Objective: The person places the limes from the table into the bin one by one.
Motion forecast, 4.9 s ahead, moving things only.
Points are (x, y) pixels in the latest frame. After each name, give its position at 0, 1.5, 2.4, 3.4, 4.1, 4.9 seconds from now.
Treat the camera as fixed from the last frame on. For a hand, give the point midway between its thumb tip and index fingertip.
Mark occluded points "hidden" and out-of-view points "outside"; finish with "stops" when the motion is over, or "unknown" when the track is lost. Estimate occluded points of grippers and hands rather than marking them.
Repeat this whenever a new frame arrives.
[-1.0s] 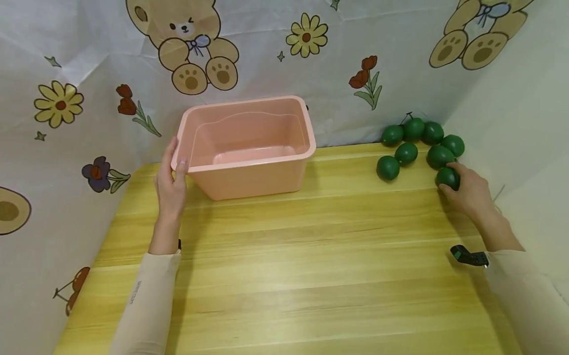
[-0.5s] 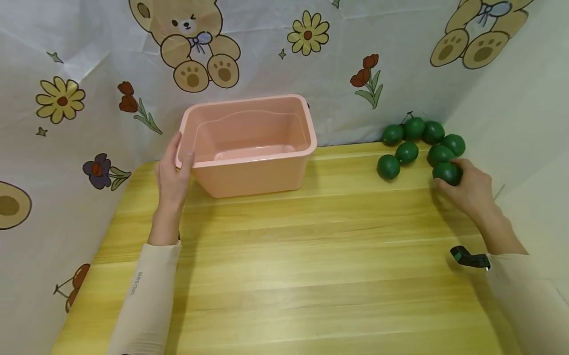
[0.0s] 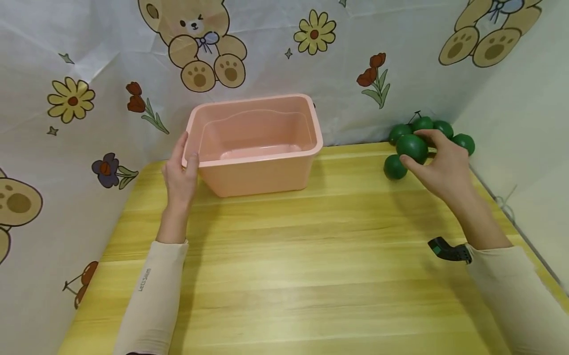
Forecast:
green lime: (412, 150) (305, 130) (233, 151) stops
right hand: (416, 144) (303, 124) (327, 127) (391, 148) (398, 162) (391, 153)

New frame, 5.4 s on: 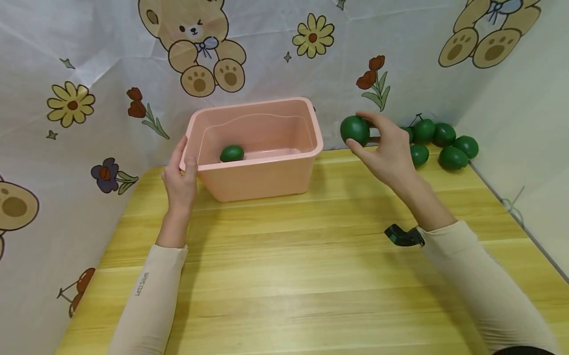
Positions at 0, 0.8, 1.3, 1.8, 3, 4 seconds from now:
green lime: (355, 131) (309, 132) (303, 141) (261, 156) stops
right hand: (357, 127) (309, 129) (301, 138) (305, 138) (368, 142) (454, 149)

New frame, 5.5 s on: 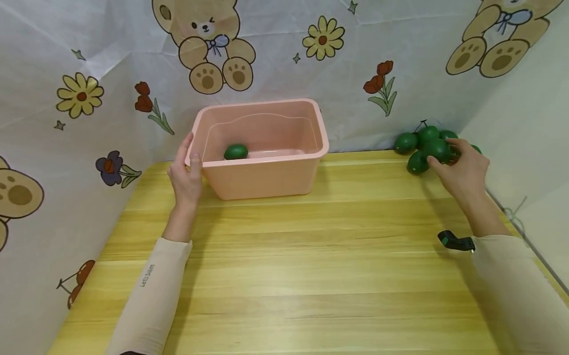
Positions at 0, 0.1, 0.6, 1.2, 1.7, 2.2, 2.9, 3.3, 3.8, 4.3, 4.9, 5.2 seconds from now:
green lime: (437, 152) (429, 147) (378, 133) (331, 131) (313, 136) hidden hidden hidden hidden hidden hidden hidden
right hand: (445, 147) (436, 143) (383, 132) (334, 132) (316, 135) (324, 138) (363, 140) (392, 145) (425, 148) (432, 152) (426, 159) (418, 154)

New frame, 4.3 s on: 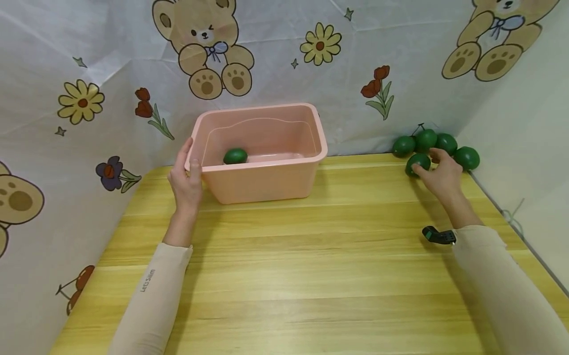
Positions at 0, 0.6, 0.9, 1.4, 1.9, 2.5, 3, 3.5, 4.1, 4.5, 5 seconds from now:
green lime: (418, 165) (418, 166) (411, 161) (383, 145) (351, 134) (314, 137) (306, 145) hidden hidden hidden hidden
right hand: (429, 155) (423, 162) (416, 157) (388, 142) (357, 132) (318, 136) (310, 141) (320, 141) (358, 133) (390, 133) (419, 141)

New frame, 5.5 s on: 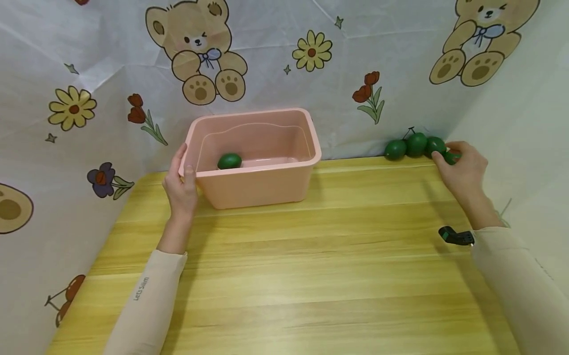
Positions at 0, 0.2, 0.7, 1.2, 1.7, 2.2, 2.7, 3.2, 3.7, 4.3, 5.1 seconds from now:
green lime: (452, 158) (452, 158) (454, 160) (452, 161) (449, 162) (446, 164) (447, 166) (444, 165) (411, 136) (349, 128) (306, 139)
right hand: (448, 148) (457, 153) (467, 157) (466, 160) (460, 160) (455, 162) (457, 163) (453, 162) (417, 130) (354, 124) (306, 139)

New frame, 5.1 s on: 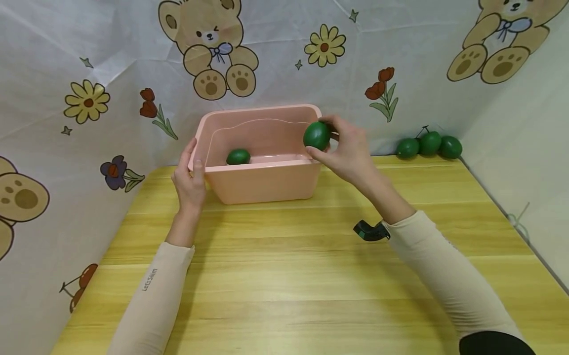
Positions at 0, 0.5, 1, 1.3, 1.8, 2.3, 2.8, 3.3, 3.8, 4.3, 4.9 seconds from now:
green lime: (317, 137) (300, 157) stops
green lime: (408, 148) (408, 148) (408, 148) (408, 148) (408, 148) (408, 148) (409, 148) (406, 148) (401, 153) (398, 153) (377, 145)
right hand: (316, 136) (314, 144) (334, 134) (356, 133) (385, 140) (413, 145) (422, 141) (412, 144) (407, 149) (403, 150) (382, 141)

